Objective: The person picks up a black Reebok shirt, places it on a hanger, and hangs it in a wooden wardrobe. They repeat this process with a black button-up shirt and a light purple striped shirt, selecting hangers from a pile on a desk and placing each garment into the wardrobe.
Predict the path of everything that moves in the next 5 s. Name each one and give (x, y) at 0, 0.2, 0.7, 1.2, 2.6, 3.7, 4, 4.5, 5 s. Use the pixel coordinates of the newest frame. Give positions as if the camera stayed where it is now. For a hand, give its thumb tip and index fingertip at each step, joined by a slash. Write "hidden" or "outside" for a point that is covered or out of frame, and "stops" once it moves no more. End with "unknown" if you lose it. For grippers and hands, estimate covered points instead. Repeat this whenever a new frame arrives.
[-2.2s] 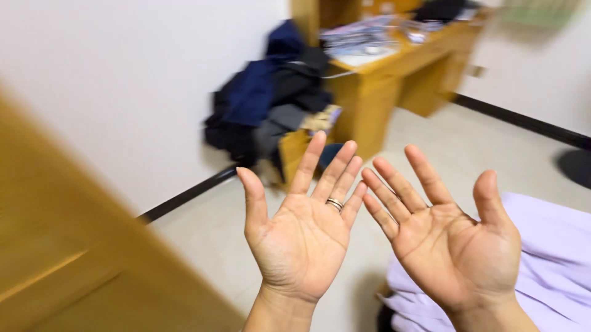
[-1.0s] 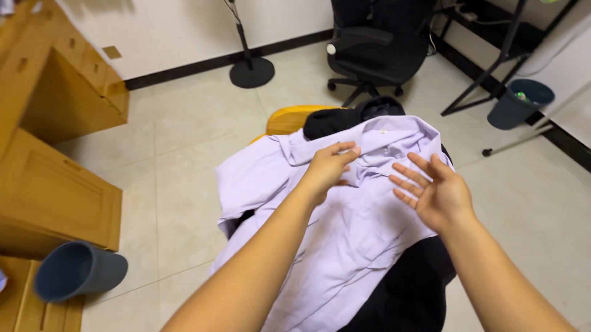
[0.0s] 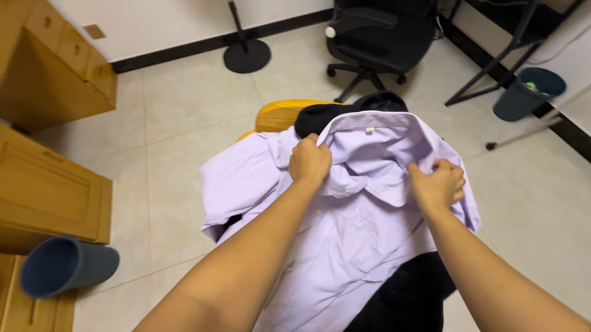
light purple striped shirt: (346, 221) (340, 224) (216, 247) outside outside outside outside outside outside
left hand: (323, 148)/(320, 145) (290, 138)/(285, 130) outside unknown
right hand: (409, 167)/(434, 160) (387, 160)/(399, 150) (92, 154)/(94, 153) unknown

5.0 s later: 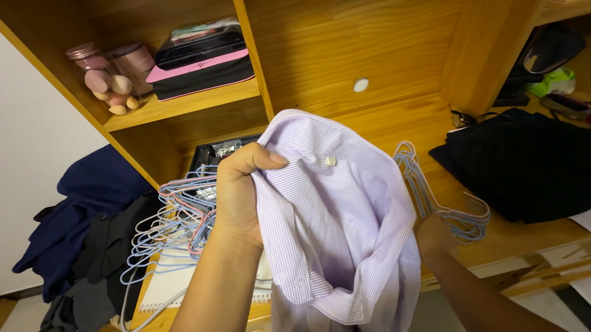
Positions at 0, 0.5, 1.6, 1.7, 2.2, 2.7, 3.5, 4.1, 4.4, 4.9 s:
light purple striped shirt: (337, 235) (334, 240) outside outside hidden hidden hidden hidden hidden hidden
pink wire hanger: (438, 210) (425, 191) (359, 214) (318, 232) outside hidden hidden hidden hidden hidden
left hand: (273, 157)/(293, 141) (269, 167)/(287, 152) outside/(115, 308) outside unknown
right hand: (415, 219)/(426, 218) (417, 211)/(423, 204) (355, 191)/(347, 209) (331, 213)/(308, 215) outside unknown

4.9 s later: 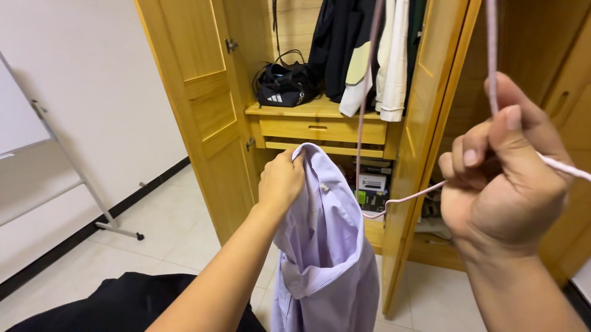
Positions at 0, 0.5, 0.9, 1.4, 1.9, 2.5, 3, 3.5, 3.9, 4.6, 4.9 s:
light purple striped shirt: (325, 254) (316, 266) (319, 248) (313, 262) (334, 275) (346, 270) (350, 264) (338, 272) (343, 268) (335, 250) (329, 250)
pink wire hanger: (452, 157) (397, 158) (351, 189) (337, 256) (342, 231) (363, 204) (366, 192) (350, 199) (344, 191) (310, 145) (311, 147)
left hand: (301, 151)/(300, 156) (297, 178)/(296, 182) (290, 141)/(294, 152) (268, 161)/(267, 155) (302, 201)/(297, 198) (260, 241)/(257, 225) (271, 216)/(255, 198) (273, 223)/(260, 198) (292, 199)/(281, 200) (248, 171)/(247, 173) (266, 177)/(264, 176)
right hand: (521, 109)/(497, 82) (441, 125)/(413, 117) (372, 205)/(359, 211) (347, 267)/(351, 269) (344, 235)/(348, 234) (376, 201)/(373, 202) (387, 190)/(382, 188) (363, 201)/(363, 202) (349, 190)/(350, 192) (400, 161)/(395, 161) (411, 151)/(405, 152)

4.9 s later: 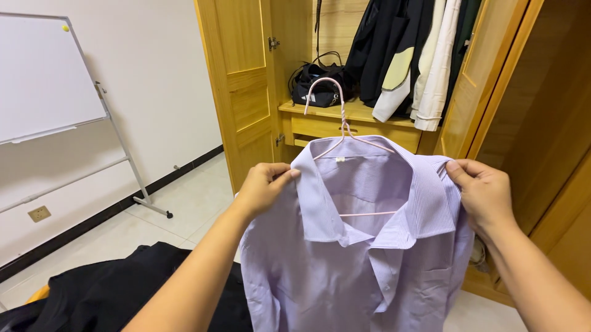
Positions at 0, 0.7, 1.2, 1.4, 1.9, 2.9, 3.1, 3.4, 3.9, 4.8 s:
light purple striped shirt: (351, 254) (337, 251) (343, 250) (346, 250) (360, 235) (340, 221) (346, 217) (345, 194) (322, 159) (324, 110)
pink wire hanger: (344, 149) (340, 146) (350, 148) (355, 146) (379, 123) (364, 114) (358, 114) (348, 99) (331, 79) (326, 45)
left hand: (297, 174)/(295, 173) (299, 163)/(298, 164) (301, 161)/(300, 159) (297, 161)/(295, 160) (236, 215)/(232, 210) (294, 153)/(285, 131) (290, 142)/(288, 137) (285, 123)/(282, 120) (274, 95)/(273, 92) (281, 66)/(281, 64)
right hand: (450, 164)/(443, 165) (391, 169)/(392, 146) (384, 153)/(393, 148) (388, 149)/(396, 149) (410, 124)/(417, 127) (388, 115)/(385, 115) (385, 116)/(382, 115) (393, 91)/(377, 97) (388, 104)/(386, 103) (376, 64)/(381, 66)

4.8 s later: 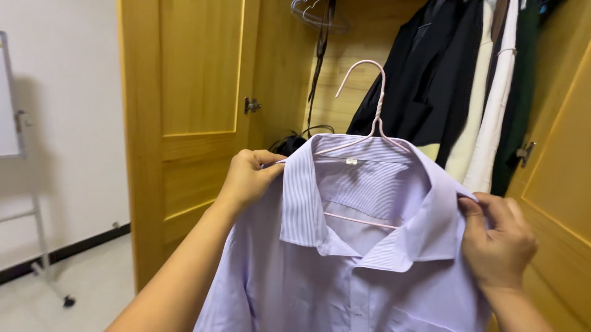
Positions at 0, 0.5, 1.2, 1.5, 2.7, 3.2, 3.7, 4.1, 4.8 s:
light purple striped shirt: (351, 263) (276, 69) (291, 59) (294, 64) (336, 62) (367, 62) (383, 60) (380, 58) (376, 84)
pink wire hanger: (372, 146) (396, 83) (386, 56) (379, 57) (410, 5) outside outside outside hidden
left hand: (284, 163)/(287, 158) (318, 98)/(317, 96) (325, 70)/(325, 69) (327, 70)/(328, 68) (351, 87)/(327, 66) (360, 109)/(360, 106) (372, 105)/(371, 97) (373, 124)/(374, 112) (380, 164)/(376, 145)
right hand: (463, 198)/(472, 202) (474, 133)/(486, 131) (438, 93)/(445, 88) (423, 87)/(427, 82) (452, 29)/(460, 29) outside outside outside (407, 120)/(424, 99)

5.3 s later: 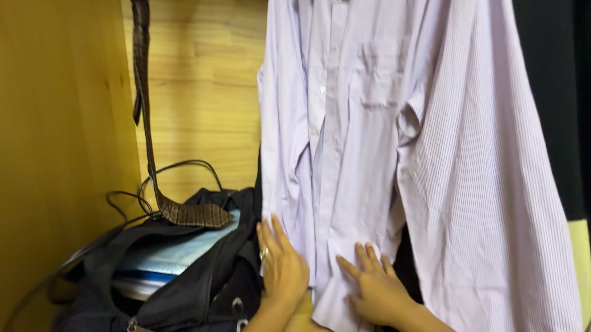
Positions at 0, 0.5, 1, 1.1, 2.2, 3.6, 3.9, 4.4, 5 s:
light purple striped shirt: (388, 148) (388, 148) (349, 196) (341, 196) (310, 207) hidden hidden hidden hidden
left hand: (294, 253)/(270, 213) (316, 218)/(261, 200) (324, 232)/(302, 213) (331, 235)/(301, 217) (270, 314)/(255, 288) unknown
right hand: (349, 301)/(339, 257) (376, 318)/(395, 253) outside outside outside unknown

